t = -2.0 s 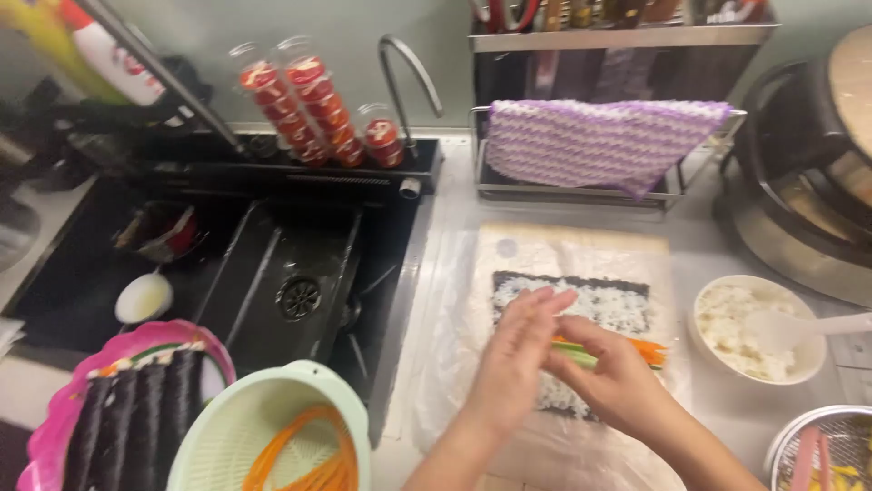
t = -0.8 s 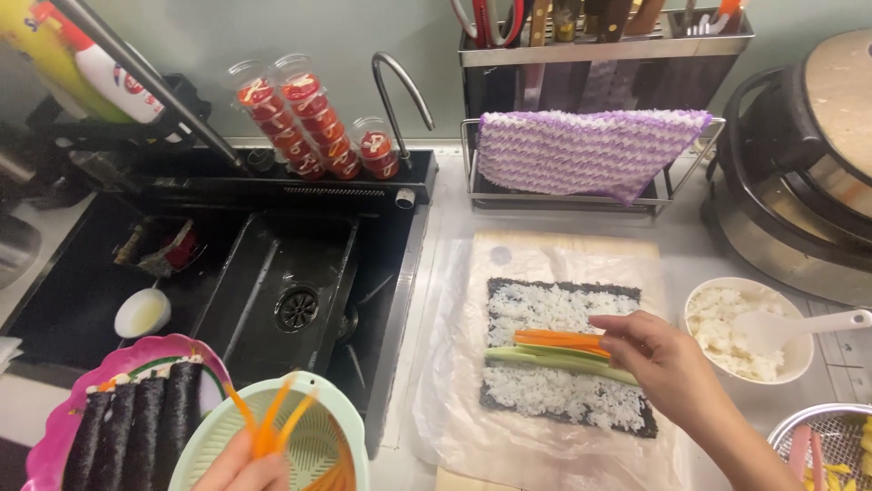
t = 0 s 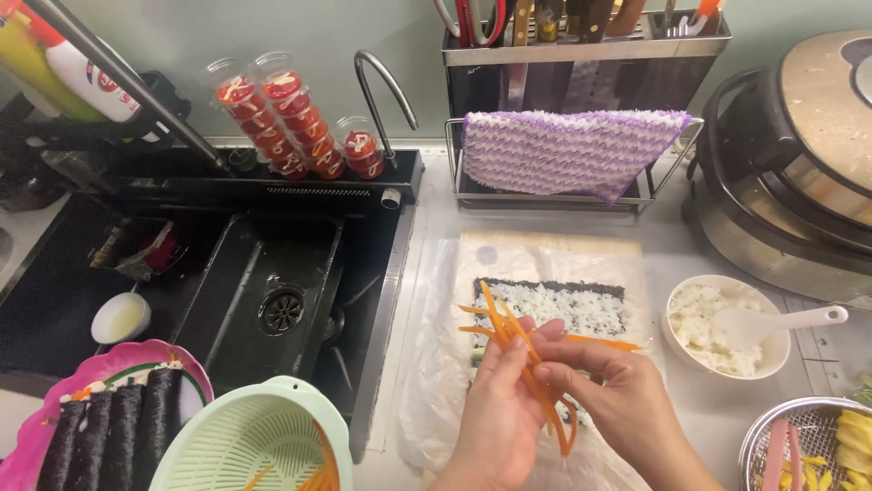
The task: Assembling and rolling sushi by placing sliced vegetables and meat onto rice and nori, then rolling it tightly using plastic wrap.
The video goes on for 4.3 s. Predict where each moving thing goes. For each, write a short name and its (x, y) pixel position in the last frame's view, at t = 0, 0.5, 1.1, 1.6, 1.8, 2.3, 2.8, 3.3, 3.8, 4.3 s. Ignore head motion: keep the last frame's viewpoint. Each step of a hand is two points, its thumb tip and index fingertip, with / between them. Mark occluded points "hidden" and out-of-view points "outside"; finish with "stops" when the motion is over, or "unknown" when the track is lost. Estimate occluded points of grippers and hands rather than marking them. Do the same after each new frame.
long carrot strips bunch: (525, 361) (508, 351) (521, 338) (529, 337) (526, 335) (534, 334) (541, 335) (552, 339) (524, 327) (560, 365)
left hand: (518, 342)/(532, 327) (481, 326)/(499, 300) (485, 303)/(501, 283) (497, 308)/(509, 289) (504, 310)/(514, 285) (509, 319)/(519, 291) (541, 334)/(538, 300) (559, 350)/(563, 326) (538, 332)/(550, 320) (551, 398)/(580, 410)
right hand: (540, 373)/(533, 352) (559, 371)/(547, 356) (551, 385)/(524, 390) (559, 364)/(553, 389) (551, 371)/(537, 393) (553, 378)/(547, 388) (563, 371)/(548, 380) (573, 353)/(560, 358) (558, 386)/(539, 368) (579, 390)/(534, 359)

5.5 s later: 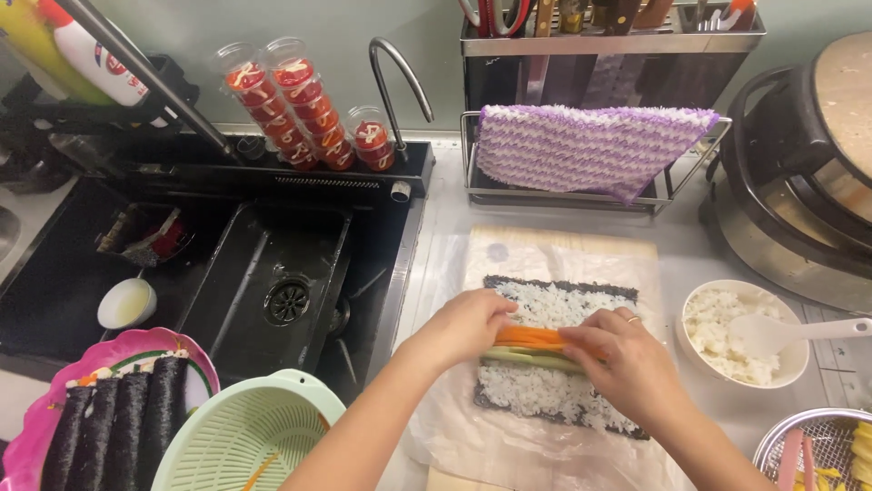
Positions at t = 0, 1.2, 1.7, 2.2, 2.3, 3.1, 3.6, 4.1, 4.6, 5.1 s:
small carrot strips bunch: hidden (326, 468) (300, 468) (246, 467) (240, 459) (508, 348) (518, 364) (511, 367) (552, 364) (536, 358)
right hand: (570, 351)/(562, 336) (592, 300)/(579, 298) (575, 322)/(560, 323) (570, 329)/(554, 327) (568, 327)/(551, 326) (545, 359)/(529, 350) (549, 384)/(542, 351) (560, 365)/(549, 350) (554, 373)/(547, 374) (554, 383)/(531, 354)

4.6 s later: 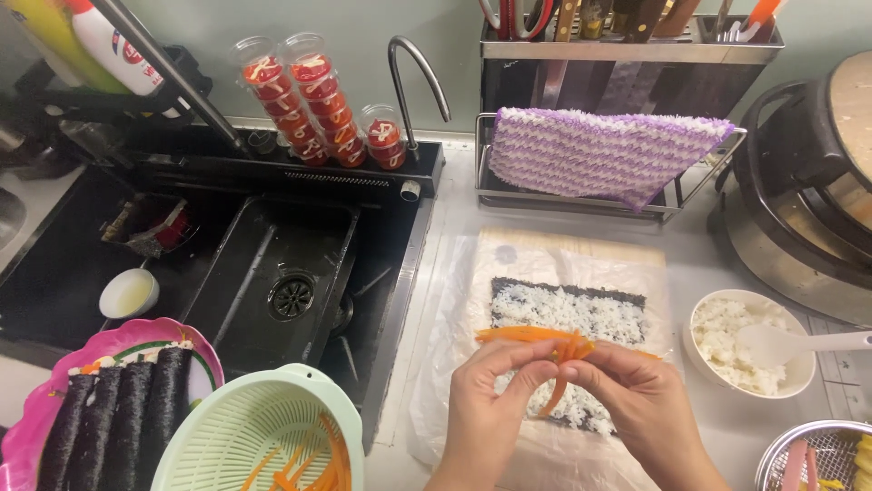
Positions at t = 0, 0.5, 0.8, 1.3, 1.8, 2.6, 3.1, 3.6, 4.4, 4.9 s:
small carrot strips bunch: (567, 357) (549, 353) (531, 334) (516, 329) (552, 335) (517, 336) stops
pink ham strips: (801, 465) (801, 465) (801, 465) (801, 465) (801, 465) (834, 486) (818, 433) (800, 376) (559, 359) (600, 360)
left hand: (555, 363)/(559, 347) (548, 365)/(545, 362) (478, 332)/(480, 322) (506, 333)/(512, 326) (540, 336)/(536, 334) (480, 336)/(482, 353) (503, 365)/(483, 382) (500, 362)/(498, 367) (523, 378)/(522, 364) (545, 386)/(573, 371)
right hand: (565, 369)/(557, 370) (563, 379)/(540, 350) (550, 341)/(542, 318) (521, 338)/(521, 323) (724, 375)/(715, 364) (815, 457)/(820, 472) unknown

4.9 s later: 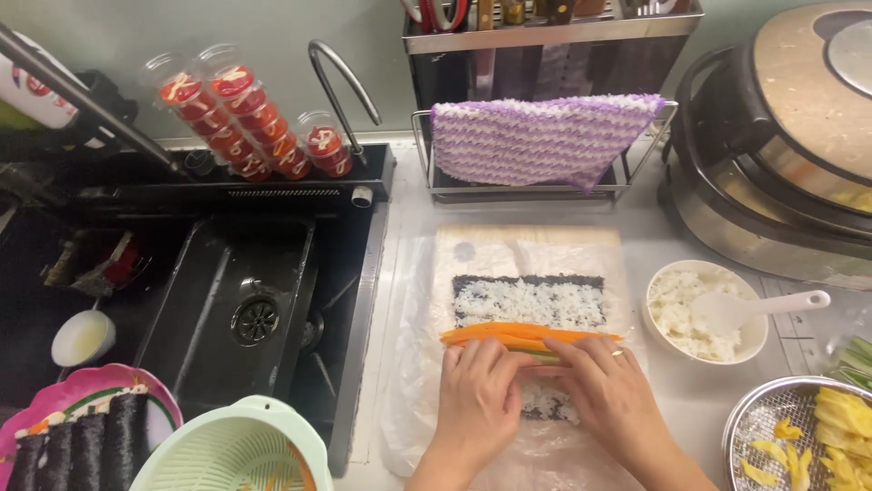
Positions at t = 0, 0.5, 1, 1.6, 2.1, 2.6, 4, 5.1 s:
pink ham strips: (542, 363) (573, 376) (550, 376) stops
thin omelette sliver: hidden hidden hidden hidden (787, 478) (805, 436) (485, 334) (483, 335)
left hand: (508, 385)/(533, 367) (539, 370)/(536, 375) (542, 374)/(544, 369) (519, 371)/(525, 363) (492, 374)/(501, 363) (456, 365)/(463, 351) (469, 353)/(482, 340) (474, 360)/(481, 341)
right hand: (566, 373)/(548, 342) (596, 389)/(604, 366) (849, 478)/(845, 490) (835, 457)/(841, 444) (779, 471)/outside (804, 443)/(803, 434) outside unknown

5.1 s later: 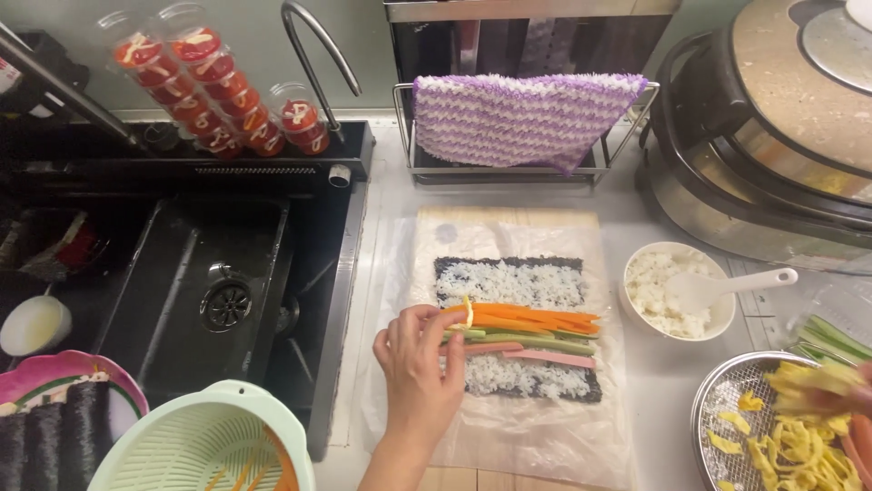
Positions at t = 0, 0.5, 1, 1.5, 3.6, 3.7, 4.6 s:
thin omelette sliver: (467, 312) (466, 315) hidden hidden (478, 316) (496, 319) hidden
yellow omelette strips bunch: hidden (536, 329) (540, 332) (548, 337) stops
yellow omelette piece: hidden hidden hidden (800, 406) hidden (778, 403) (452, 328)
left hand: (457, 338)/(464, 319) (538, 350)/(536, 307) (500, 325)/(514, 320) (502, 339)/(506, 329) (478, 323)/(475, 318) (483, 328)/(484, 321) (450, 346)/(454, 324)

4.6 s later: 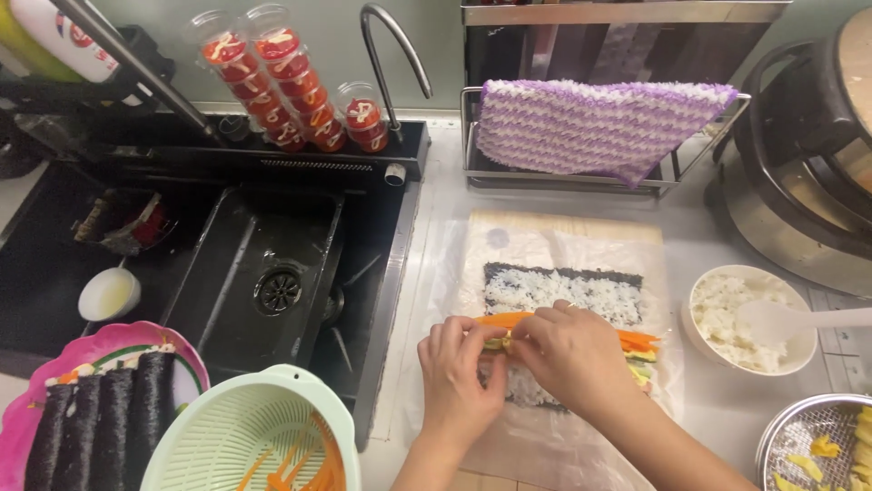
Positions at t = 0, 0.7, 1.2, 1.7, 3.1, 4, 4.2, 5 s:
yellow omelette piece: (501, 341) (556, 350) (556, 350) (556, 350) (556, 350) (556, 350) (556, 350) hidden
short omelette scraps: (804, 465) (804, 465) (804, 465) outside (599, 352) stops
small omelette scrap: (824, 447) (824, 447) (824, 447) (824, 447) (824, 447) (824, 452) (789, 421) hidden
left hand: (496, 358)/(501, 336) (523, 357)/(523, 339) (519, 361)/(515, 337) (513, 357)/(511, 334) (533, 370)/(535, 340) (572, 378)/(571, 341) (546, 368)/(550, 338) (582, 364)/(583, 351)
right hand: (518, 338)/(528, 345) outside outside/(826, 485) outside (663, 393)/(664, 365) (824, 466)/(820, 448) (790, 434)/(785, 416) (818, 490)/(814, 468)

